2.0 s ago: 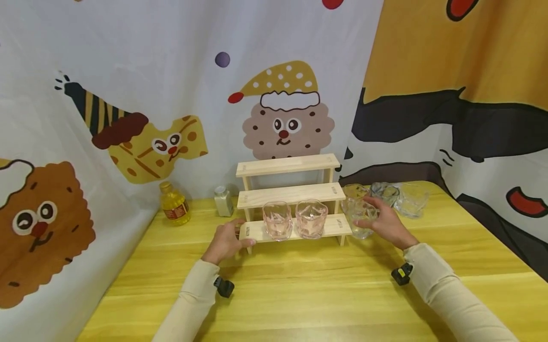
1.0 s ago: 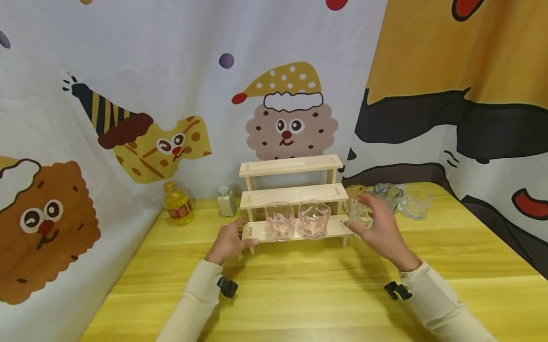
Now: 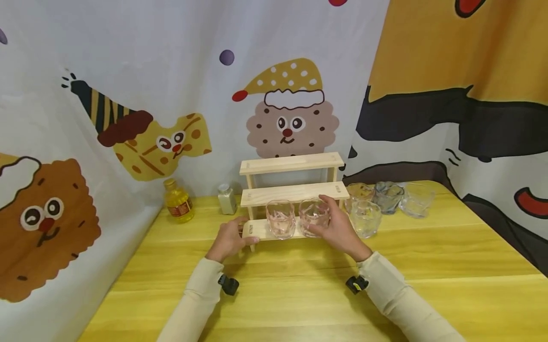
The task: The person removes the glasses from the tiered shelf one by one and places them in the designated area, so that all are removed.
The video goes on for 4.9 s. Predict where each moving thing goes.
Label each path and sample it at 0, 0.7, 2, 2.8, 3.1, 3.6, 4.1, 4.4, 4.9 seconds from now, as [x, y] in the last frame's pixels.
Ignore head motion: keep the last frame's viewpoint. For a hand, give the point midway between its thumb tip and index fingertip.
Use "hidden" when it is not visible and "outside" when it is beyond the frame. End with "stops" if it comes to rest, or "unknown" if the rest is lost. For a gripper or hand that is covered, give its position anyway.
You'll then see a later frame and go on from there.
pink faceted glass: [314, 218] [315, 217] [360, 221] [400, 216] [405, 216] [402, 221] [397, 222] stops
right hand: [315, 210] [313, 210] [359, 213] [401, 205] [406, 205] [400, 211] [396, 212] stops

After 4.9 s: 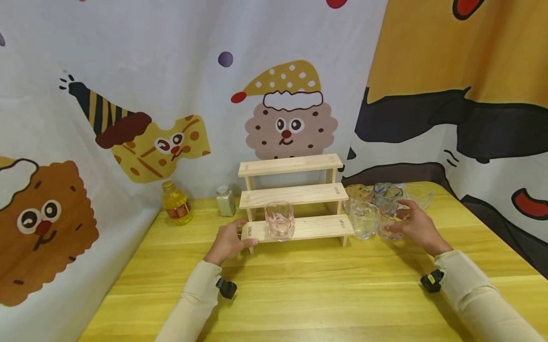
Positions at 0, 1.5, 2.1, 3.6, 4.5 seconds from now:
pink faceted glass: [279, 220] [279, 220] [280, 220] [317, 230] [373, 247]
right hand: [394, 214] [290, 223] [279, 214] [315, 224] [373, 239]

